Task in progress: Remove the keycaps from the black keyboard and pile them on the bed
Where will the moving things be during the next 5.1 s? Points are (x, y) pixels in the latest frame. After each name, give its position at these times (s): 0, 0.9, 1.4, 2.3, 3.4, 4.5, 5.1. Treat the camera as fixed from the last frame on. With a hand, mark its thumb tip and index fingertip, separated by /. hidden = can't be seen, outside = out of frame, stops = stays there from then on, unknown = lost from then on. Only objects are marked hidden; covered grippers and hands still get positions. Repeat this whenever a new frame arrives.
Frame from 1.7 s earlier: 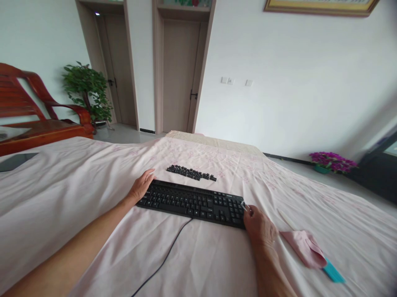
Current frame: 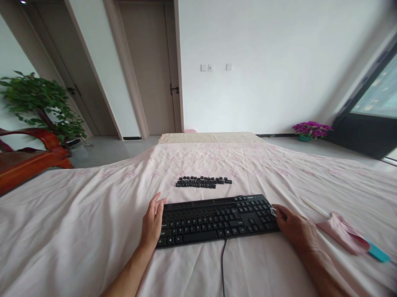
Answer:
wire keycap puller: (275, 212) (281, 216) (278, 217) (278, 213) (228, 204) (217, 209) (218, 207)
left hand: (161, 203)/(161, 194) (164, 203)/(162, 193) (163, 202)/(161, 194) (164, 203)/(163, 195) (201, 203)/(210, 200) (218, 213)/(217, 212) (214, 209)/(216, 205)
right hand: (276, 212)/(275, 206) (279, 214)/(277, 210) (278, 215)/(276, 210) (283, 217)/(275, 205) (230, 199)/(227, 199) (219, 208)/(218, 212) (225, 207)/(220, 208)

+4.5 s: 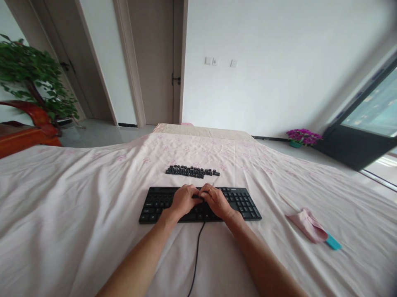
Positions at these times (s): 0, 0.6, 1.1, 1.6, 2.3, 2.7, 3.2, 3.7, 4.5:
small black keycap: hidden hidden (196, 189) (207, 176) stops
left hand: (202, 199)/(201, 198) (199, 195)/(201, 191) (197, 193)/(197, 180) (196, 193)/(199, 184) (195, 193)/(200, 187) (196, 193)/(201, 188) (198, 197)/(203, 192) (205, 201)/(205, 200) (204, 197)/(205, 197)
right hand: (203, 192)/(201, 197) (208, 192)/(203, 193) (202, 190)/(202, 192) (211, 176)/(211, 176) (209, 177)/(209, 176) (212, 167)/(211, 173) (209, 180)/(202, 187) (210, 187)/(203, 196) (215, 184)/(208, 179)

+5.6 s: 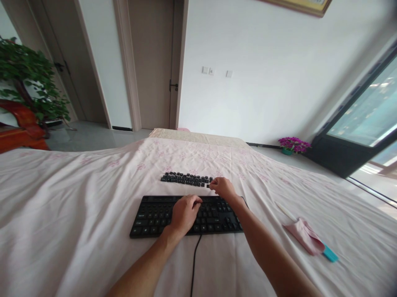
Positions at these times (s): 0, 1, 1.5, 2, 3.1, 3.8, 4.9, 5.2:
wire keycap puller: hidden (217, 186) (206, 205) hidden hidden hidden (207, 191) (205, 197)
left hand: (198, 204)/(201, 203) (198, 205)/(201, 204) (201, 210)/(205, 206) (203, 207)/(202, 210) (210, 206)/(205, 207) (209, 204)/(208, 211) (203, 204)/(201, 191) (204, 204)/(201, 189)
right hand: (212, 187)/(212, 188) (215, 174)/(211, 180) (206, 198)/(206, 203) (199, 206)/(200, 210) (205, 196)/(204, 205) (214, 194)/(214, 210) (209, 190)/(206, 192) (205, 202)/(204, 202)

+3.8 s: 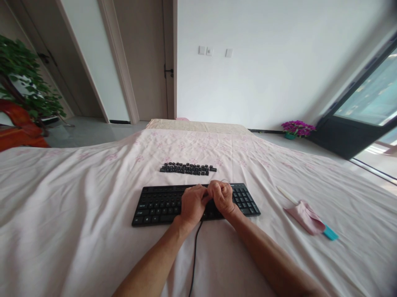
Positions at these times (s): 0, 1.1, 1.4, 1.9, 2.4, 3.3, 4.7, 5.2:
wire keycap puller: hidden (206, 180) (205, 186) hidden hidden (212, 179) (219, 201) (216, 200)
small black keycap: hidden (201, 187) (202, 186) (213, 174) stops
left hand: (209, 192)/(208, 199) (203, 192)/(201, 180) (204, 192)/(200, 178) (201, 194)/(205, 184) (201, 194)/(206, 186) (202, 195)/(207, 189) (216, 200)/(214, 199) (214, 201)/(214, 199)
right hand: (213, 182)/(213, 198) (208, 178)/(205, 180) (205, 190)/(204, 190) (217, 173)/(215, 173) (214, 173)/(212, 172) (218, 164)/(212, 171) (216, 193)/(210, 196) (214, 193)/(211, 199)

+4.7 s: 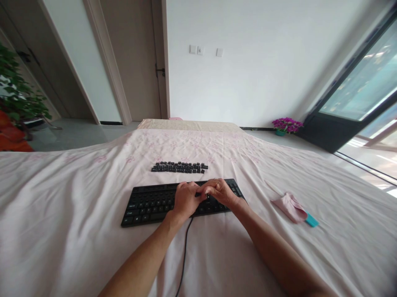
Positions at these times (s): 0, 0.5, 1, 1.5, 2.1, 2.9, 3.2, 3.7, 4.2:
wire keycap puller: (207, 196) (205, 195) hidden hidden (202, 180) hidden hidden hidden (218, 175)
large black keycap: hidden hidden hidden hidden (197, 183) (210, 173) stops
left hand: (206, 196)/(204, 195) (204, 196)/(204, 195) (210, 195)/(204, 195) (208, 192)/(208, 194) (198, 187)/(198, 178) (196, 185)/(198, 179) (196, 185)/(199, 180) (196, 185)/(199, 181) (196, 180)/(199, 177)
right hand: (204, 188)/(199, 192) (202, 188)/(200, 194) (202, 183)/(203, 194) (209, 178)/(208, 193) (206, 172)/(203, 176) (213, 170)/(212, 170) (212, 169)/(211, 169) (211, 168)/(211, 169) (216, 158)/(214, 170)

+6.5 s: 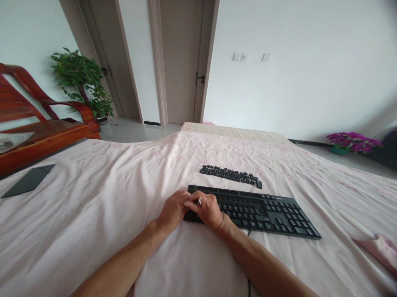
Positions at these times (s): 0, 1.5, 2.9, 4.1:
wire keycap puller: (199, 200) (201, 190) (246, 193) (201, 196)
wide black keycap: hidden (188, 193) (205, 174) (204, 175)
left hand: (194, 203)/(194, 204) (188, 196)/(185, 189) (201, 175)/(203, 170) (194, 197)/(197, 198)
right hand: (186, 201)/(191, 204) (211, 181)/(210, 185) (250, 186)/(246, 192) (204, 192)/(202, 196)

